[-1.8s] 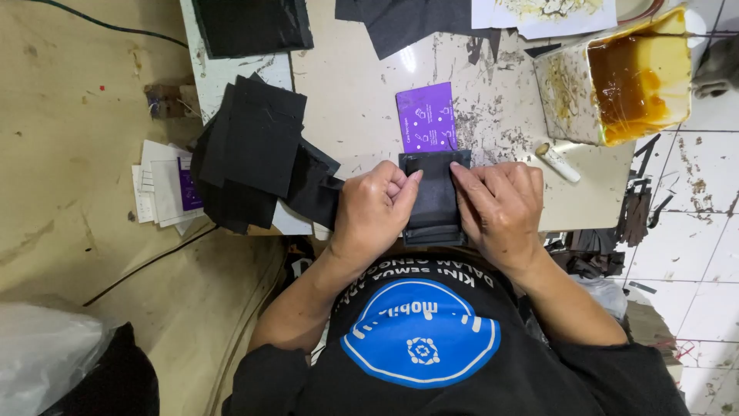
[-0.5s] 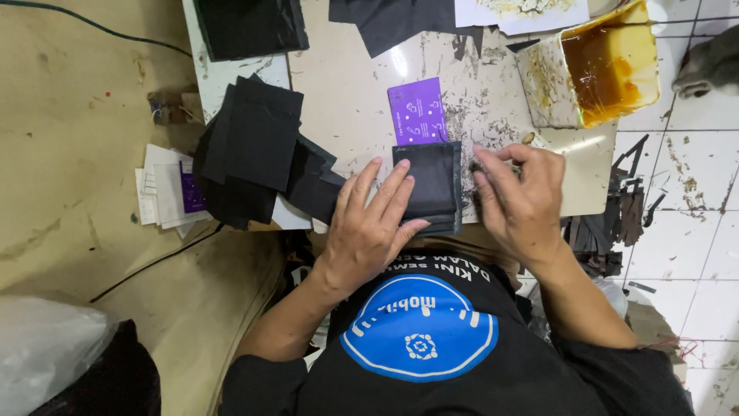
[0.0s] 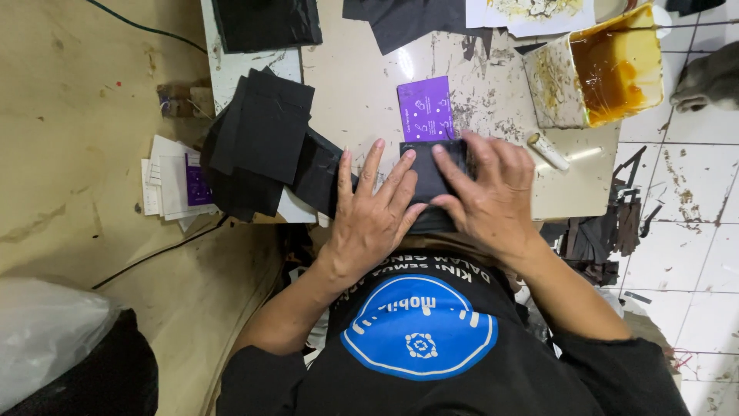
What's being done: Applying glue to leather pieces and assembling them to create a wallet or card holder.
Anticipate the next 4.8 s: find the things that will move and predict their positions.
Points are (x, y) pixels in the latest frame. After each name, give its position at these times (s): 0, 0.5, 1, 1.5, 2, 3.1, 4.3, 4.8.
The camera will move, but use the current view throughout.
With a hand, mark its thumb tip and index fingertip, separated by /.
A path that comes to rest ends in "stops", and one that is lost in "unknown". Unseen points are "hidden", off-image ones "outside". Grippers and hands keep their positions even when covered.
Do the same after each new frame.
black leather card holder: (433, 185) (435, 184) (433, 185) (429, 188) (427, 188) (452, 199) (420, 221) (398, 219)
purple card template: (425, 112) (425, 112) (425, 112) (425, 112) (425, 112) (425, 112) (462, 135) (456, 124)
left hand: (428, 204)/(415, 173) (468, 217)/(458, 154) (463, 268)/(467, 199) (402, 159)/(391, 121) (406, 158)/(390, 116) (376, 210)/(361, 172) (419, 207)/(423, 181) (403, 213)/(401, 196)
right hand: (432, 197)/(436, 147) (480, 158)/(466, 140) (469, 159)/(462, 151) (415, 158)/(438, 104) (392, 215)/(417, 146) (624, 150)/(556, 101) (484, 156)/(523, 97) (472, 127)/(482, 108)

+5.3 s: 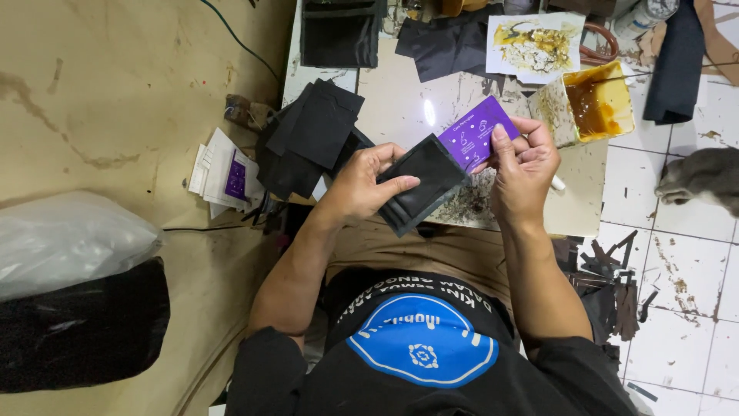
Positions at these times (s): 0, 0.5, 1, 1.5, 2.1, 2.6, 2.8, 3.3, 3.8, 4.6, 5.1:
black leather card holder: (418, 185) (401, 187) (423, 166) (421, 167) (420, 167) (420, 166) (415, 162) (417, 172) (424, 164) (436, 176) (460, 192)
purple card template: (477, 136) (522, 109) (442, 101) stops
left hand: (422, 181)/(422, 170) (401, 186)/(404, 171) (427, 223)/(428, 183) (444, 237)/(441, 207) (445, 237)/(440, 200) (446, 243)/(442, 212) (443, 242)/(423, 252) (423, 224)/(406, 239) (429, 191)/(426, 188) (436, 182)/(442, 169) (438, 190)/(456, 181)
right hand: (500, 128)/(506, 122) (565, 107)/(570, 102) (479, 136)/(517, 90) (435, 165)/(476, 88) (435, 173)/(458, 86) (429, 154)/(440, 69) (362, 167)/(375, 108) (383, 166)/(376, 106) (475, 164)/(472, 148) (463, 185)/(456, 179) (472, 199)/(470, 198)

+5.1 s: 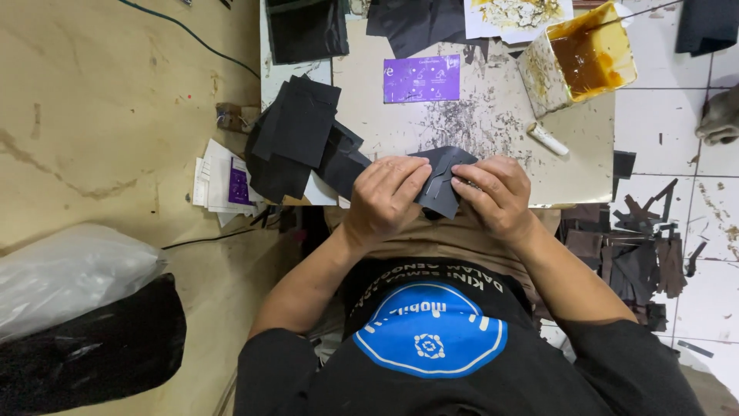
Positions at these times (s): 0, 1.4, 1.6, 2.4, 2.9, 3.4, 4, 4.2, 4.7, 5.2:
black leather card holder: (439, 179) (438, 190) (434, 187) (414, 160) (416, 159) (420, 161) (424, 158) stops
white glue applicator: (548, 140) (548, 140) (548, 140) (548, 140) (548, 140) (549, 138) (642, 75) (622, 45) (585, 43) (586, 50)
left hand: (415, 180)/(434, 168) (428, 177)/(437, 177) (436, 190)/(431, 187) (450, 213)/(444, 186) (451, 206)/(443, 179) (459, 212)/(439, 144) (461, 199)/(435, 129) (462, 199)/(434, 129) (461, 191)/(434, 133) (458, 188)/(435, 135)
right hand: (454, 184)/(452, 182) (459, 174)/(455, 182) (452, 182)/(461, 164) (432, 166)/(464, 98) (427, 158)/(452, 75) (532, 137)/(542, 120) (653, 76)/(658, 62) (618, 53)/(632, 37) (597, 39)/(591, 21) (624, 48)/(594, 32)

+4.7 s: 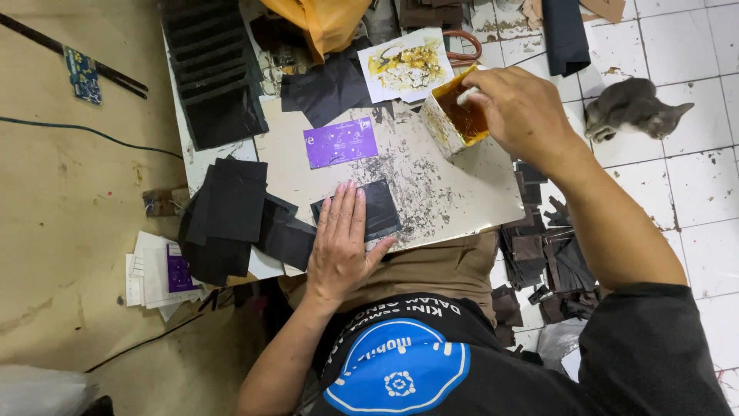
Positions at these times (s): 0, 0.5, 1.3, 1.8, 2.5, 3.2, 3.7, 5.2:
white glue applicator: (469, 96) (472, 100) (470, 105) (488, 124) (396, 173) (394, 183) (399, 182) (396, 209)
left hand: (399, 239)/(361, 192) (396, 236)/(363, 194) (397, 237)/(366, 196) (398, 235)/(370, 198) (395, 236)/(369, 205) (388, 231)/(370, 204) (375, 230)/(369, 206) (371, 214)/(365, 200)
right hand: (473, 97)/(465, 84) (496, 99)/(471, 90) (475, 100)/(460, 91) (489, 118)/(471, 111) (395, 172)/(382, 157) (398, 181)/(380, 171) (402, 179)/(389, 170) (399, 206)/(388, 202)

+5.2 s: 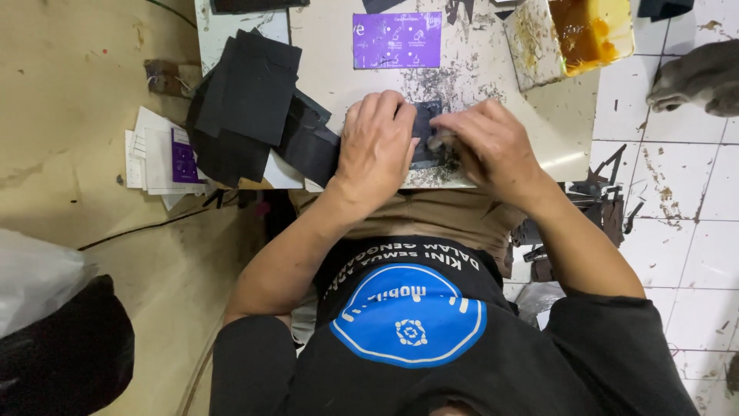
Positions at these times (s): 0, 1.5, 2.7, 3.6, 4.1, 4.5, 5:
black leather card holder: (398, 136) (413, 137) stops
white glue applicator: (440, 139) (578, 6) (510, 111) (443, 78) (448, 146) (462, 158) (440, 86)
left hand: (411, 139)/(408, 120) (407, 119)/(402, 84) (425, 139)/(415, 81) (424, 139)/(408, 81) stops
right hand: (448, 136)/(436, 128) outside (519, 115)/(516, 88) (448, 69)/(440, 52) (449, 144)/(441, 135) (474, 152)/(455, 147) (451, 83)/(438, 70)

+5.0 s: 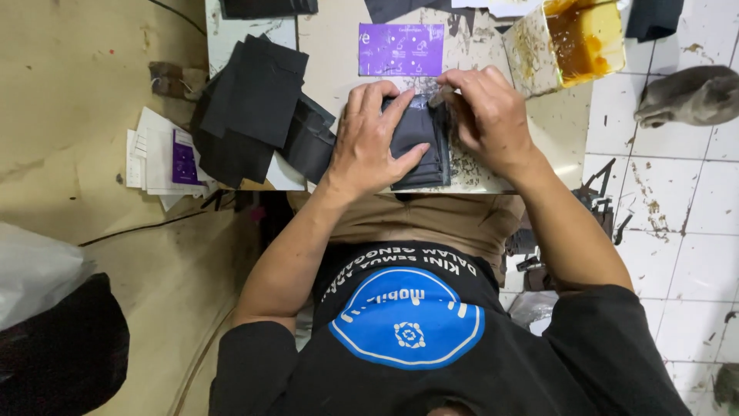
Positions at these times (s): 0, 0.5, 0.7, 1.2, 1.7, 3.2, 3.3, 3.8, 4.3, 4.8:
white glue applicator: (442, 95) (448, 173) (505, 157) (599, 21) (614, 23) (392, 164) (392, 175) (586, 110) (603, 19) (595, 28)
left hand: (428, 146)/(412, 90) (427, 146)/(411, 93) (427, 146)/(409, 85) (400, 114)/(378, 57) (378, 102)/(366, 59) (381, 99)/(366, 61) (382, 100)/(364, 61) (360, 95)/(362, 62) (420, 135)/(410, 91) (417, 140)/(410, 108)
right hand: (453, 92)/(442, 79) (458, 168)/(443, 164) (508, 158)/(493, 147) (612, 21)/outside (629, 16)/outside (397, 158)/(389, 156) (397, 166)/(388, 166) (609, 98)/(594, 98) (610, 15)/(600, 2) (606, 26)/(586, 19)

